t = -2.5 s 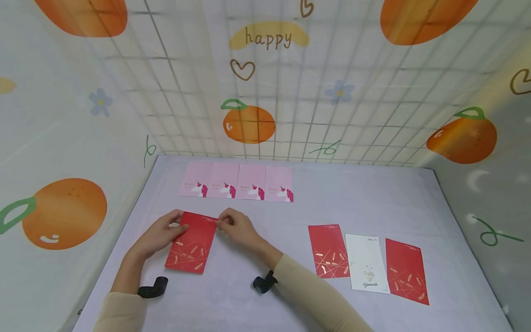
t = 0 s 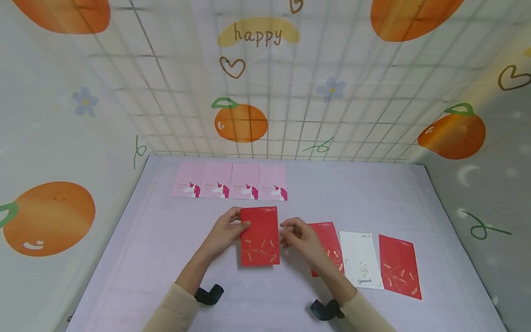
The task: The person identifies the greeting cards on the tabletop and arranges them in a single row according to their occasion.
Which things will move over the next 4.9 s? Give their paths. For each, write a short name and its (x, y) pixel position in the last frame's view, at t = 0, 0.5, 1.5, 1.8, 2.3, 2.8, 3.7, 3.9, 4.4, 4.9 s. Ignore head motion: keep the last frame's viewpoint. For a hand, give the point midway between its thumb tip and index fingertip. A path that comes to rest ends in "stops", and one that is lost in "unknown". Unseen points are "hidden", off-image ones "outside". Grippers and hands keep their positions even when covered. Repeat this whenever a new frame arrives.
red greeting card with gold pattern: (260, 236) (258, 234) (259, 235) (259, 235) (263, 230) (267, 225) (271, 224) (273, 222) (286, 203) (299, 182)
left hand: (249, 218) (247, 216) (247, 217) (247, 217) (247, 221) (248, 227) (252, 230) (255, 227) (268, 208) (281, 187)
right hand: (279, 229) (275, 240) (274, 240) (274, 240) (278, 238) (282, 234) (285, 231) (288, 228) (301, 209) (312, 187)

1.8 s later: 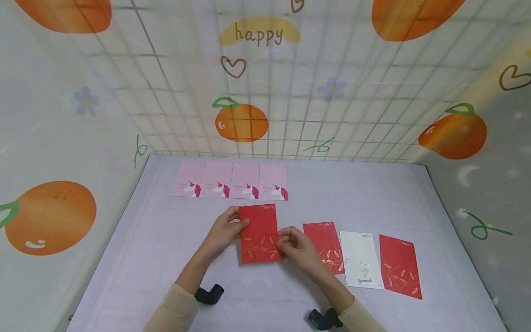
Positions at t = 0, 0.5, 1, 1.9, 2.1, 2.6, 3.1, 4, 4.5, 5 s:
red greeting card with gold pattern: (260, 234) (264, 230) (268, 225) (271, 224) (273, 221) (287, 202) (299, 181) (305, 182) stops
left hand: (247, 216) (247, 221) (248, 227) (252, 229) (255, 226) (269, 208) (282, 187) (290, 186) stops
right hand: (275, 240) (279, 237) (283, 233) (286, 231) (288, 228) (301, 209) (312, 187) (318, 184) stops

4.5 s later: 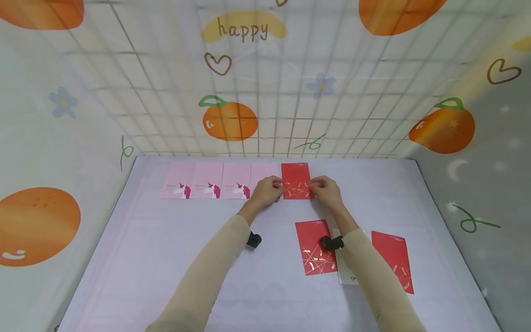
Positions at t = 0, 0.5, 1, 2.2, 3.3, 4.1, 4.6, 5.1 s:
left hand: (282, 185) (282, 185) (282, 186) (270, 224) (280, 232) (295, 226) stops
right hand: (309, 183) (309, 183) (311, 181) (318, 211) (325, 220) (329, 219) (323, 223) (322, 225)

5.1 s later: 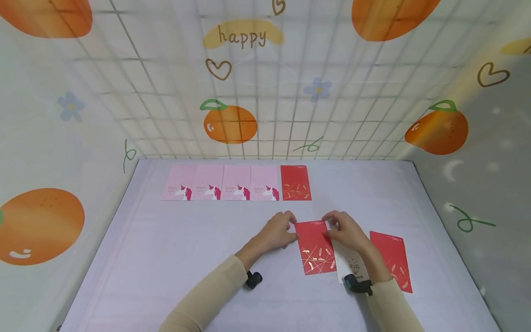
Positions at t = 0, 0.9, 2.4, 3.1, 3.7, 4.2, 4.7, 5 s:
red greeting card with gold pattern: (315, 247) (316, 247) (309, 243) (287, 243) (272, 244) (269, 238) (265, 231) (264, 231)
left hand: (296, 230) (297, 232) (294, 226) (272, 224) (257, 225) (253, 220) (247, 214) (247, 214)
right hand: (321, 226) (321, 225) (322, 219) (300, 218) (286, 218) (283, 219) (280, 232) (280, 233)

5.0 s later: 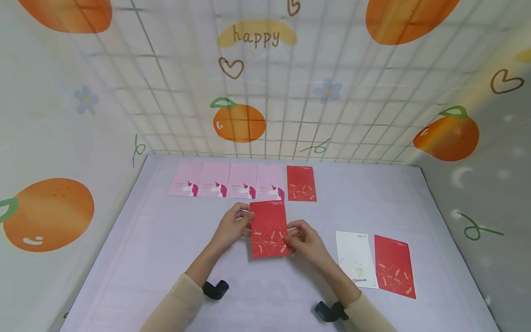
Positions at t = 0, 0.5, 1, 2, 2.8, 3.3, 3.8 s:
red greeting card with gold pattern: (270, 230) (271, 225) (274, 220) (281, 217) (312, 200) (327, 183) (330, 179)
left hand: (253, 212) (254, 214) (255, 224) (263, 221) (295, 204) (311, 187) (315, 187)
right hand: (285, 232) (285, 229) (288, 225) (295, 223) (326, 205) (341, 188) (343, 182)

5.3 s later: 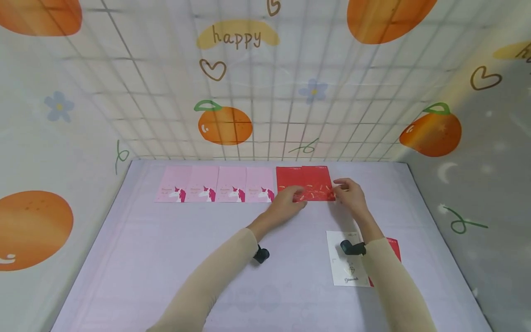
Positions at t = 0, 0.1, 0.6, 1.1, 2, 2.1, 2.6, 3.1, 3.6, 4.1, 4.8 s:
left hand: (303, 197) (298, 199) (286, 213) (277, 230) (278, 238) (280, 238) (298, 237) (311, 237) (317, 238) (320, 237) (340, 233)
right hand: (333, 184) (332, 185) (324, 197) (315, 218) (308, 226) (311, 227) (326, 228) (340, 230) (345, 231) (353, 230) (381, 230)

